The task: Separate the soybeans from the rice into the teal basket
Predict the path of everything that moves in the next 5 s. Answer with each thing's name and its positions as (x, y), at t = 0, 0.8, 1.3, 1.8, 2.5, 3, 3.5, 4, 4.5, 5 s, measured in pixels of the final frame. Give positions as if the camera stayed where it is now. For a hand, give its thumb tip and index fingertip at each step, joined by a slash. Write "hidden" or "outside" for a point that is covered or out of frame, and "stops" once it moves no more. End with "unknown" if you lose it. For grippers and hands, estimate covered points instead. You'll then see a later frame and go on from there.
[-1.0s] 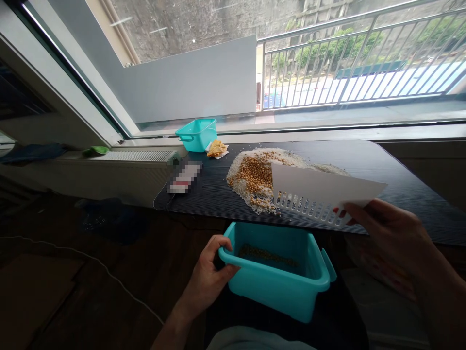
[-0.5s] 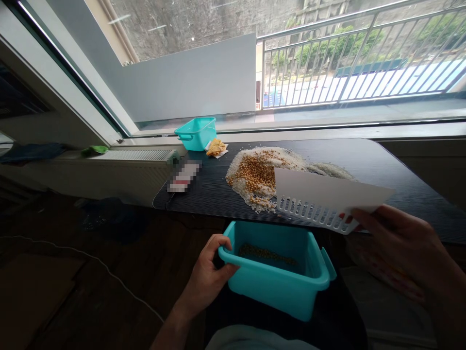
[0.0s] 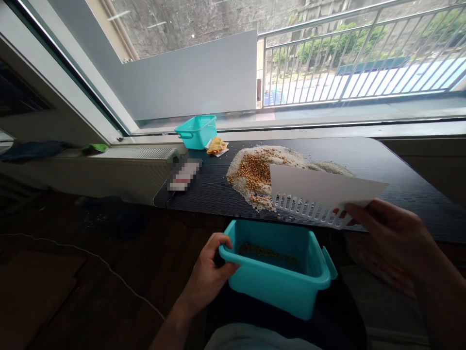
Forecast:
teal plastic basket with soybeans: (275, 266) (275, 267) (275, 266) (274, 266) (274, 266) (272, 265) (240, 252) (267, 260) (275, 265) (276, 266)
white slotted plastic scraper: (321, 194) (333, 205) (297, 201) (318, 194) (318, 191) (294, 196) (296, 198) (298, 200) (318, 192) (312, 188)
left hand: (240, 254)/(229, 253) (240, 255)/(228, 253) (235, 254)/(228, 252) (239, 254)/(227, 252) (240, 254)/(227, 253) (235, 254)/(226, 252) (208, 249)/(199, 245) (233, 253)/(222, 250) (240, 253)/(228, 252) (241, 254)/(228, 252)
right hand: (334, 205)/(336, 208) (348, 220)/(353, 223) (316, 210)/(310, 209) (331, 205)/(328, 208) (328, 201)/(332, 208) (309, 204)/(305, 206) unknown

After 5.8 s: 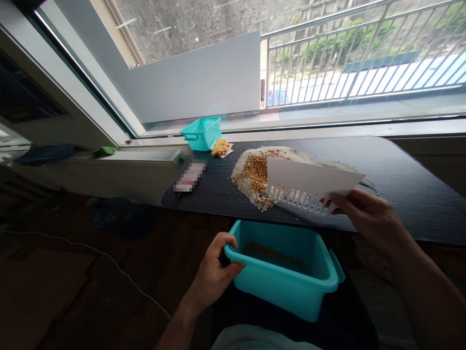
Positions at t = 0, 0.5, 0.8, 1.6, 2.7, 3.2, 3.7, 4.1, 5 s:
white slotted plastic scraper: (310, 183) (309, 189) (315, 193) hidden (311, 196) (316, 187) (297, 186) (302, 188) (309, 188)
right hand: (323, 193)/(326, 202) (327, 195)/(325, 206) (331, 200)/(329, 210) unknown

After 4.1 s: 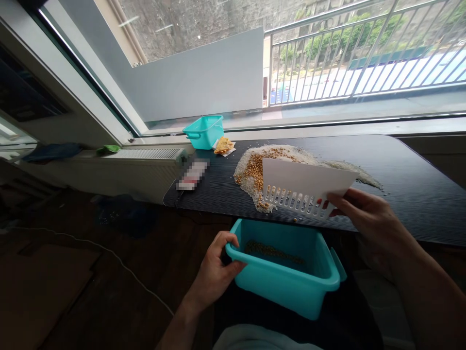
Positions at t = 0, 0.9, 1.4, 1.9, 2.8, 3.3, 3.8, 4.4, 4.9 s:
white slotted plastic scraper: (306, 187) (313, 187) (316, 186) (312, 187) (305, 188) (306, 193) (298, 193) (289, 193) (307, 195)

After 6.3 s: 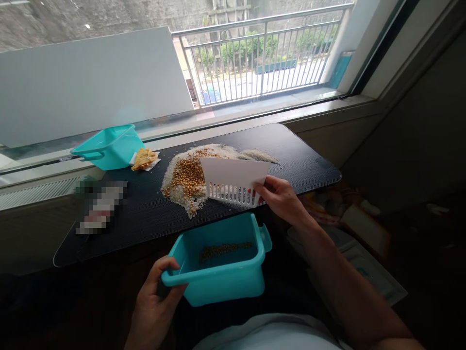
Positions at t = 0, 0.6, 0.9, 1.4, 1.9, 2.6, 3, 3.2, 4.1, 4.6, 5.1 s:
teal plastic basket with soybeans: (216, 261) (226, 261) (223, 261) (220, 260) (219, 260) (201, 262) stops
white slotted plastic scraper: (229, 183) (226, 180) (223, 183) (220, 184) (220, 187) (216, 189) (224, 191) (219, 192) (211, 193) (209, 191) (200, 198)
left hand: (186, 265)/(176, 270) (188, 268)/(180, 271) (185, 268)/(177, 271) (183, 269)/(173, 273) (181, 272)/(170, 274) (164, 277)/(152, 279) stops

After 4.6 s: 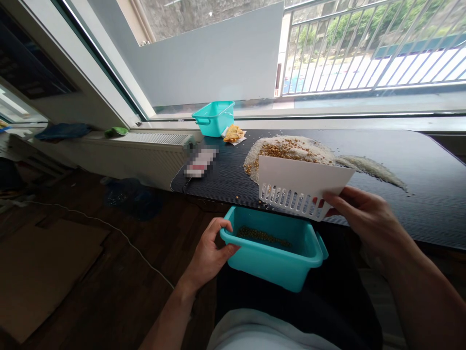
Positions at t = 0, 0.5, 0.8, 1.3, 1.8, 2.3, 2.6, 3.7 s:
teal plastic basket with soybeans: (272, 247) (272, 247) (272, 247) (259, 241) (262, 242) (282, 254) (295, 260) (315, 271)
white slotted plastic scraper: (301, 186) (291, 188) (292, 184) (269, 173) (292, 193) (351, 179) (366, 178) (360, 182)
left hand: (239, 239)/(228, 235) (238, 240)/(228, 235) (239, 239)/(228, 235) (227, 236)/(219, 233) (232, 236)/(222, 233) (250, 241)/(238, 239) (263, 247)/(251, 245) (273, 250)/(258, 246)
right hand: (319, 189)/(311, 193) (308, 193)/(304, 196) (306, 188)/(304, 193) (277, 177)/(282, 184) (308, 199)/(304, 202) (358, 189)/(357, 198) (377, 189)/(376, 198) (371, 195)/(374, 200)

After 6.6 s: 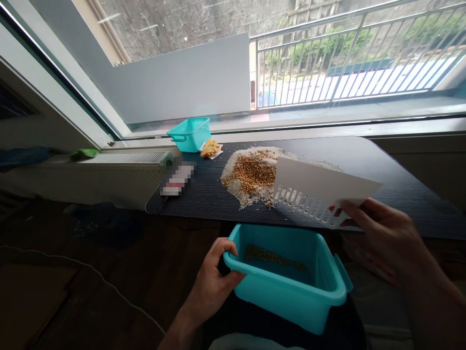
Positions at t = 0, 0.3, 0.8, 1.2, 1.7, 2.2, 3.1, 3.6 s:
teal plastic basket with soybeans: (285, 274) (287, 275) (287, 274) (286, 274) (261, 263) (257, 263) (202, 248) (282, 275)
white slotted plastic scraper: (321, 192) (317, 191) (307, 193) (309, 198) (274, 197) (293, 196) (310, 200) (319, 203)
left hand: (248, 262)/(233, 260) (250, 262)/(234, 260) (249, 261)/(234, 260) (248, 263)/(233, 259) (226, 256)/(214, 255) (223, 253)/(211, 254) (173, 250)/(165, 249) (241, 260)/(227, 257)
right hand: (331, 200)/(334, 202) (331, 199)/(326, 201) (321, 197)/(320, 202) (320, 204)/(323, 203) (289, 201)/(288, 207) (305, 203)/(304, 204) unknown

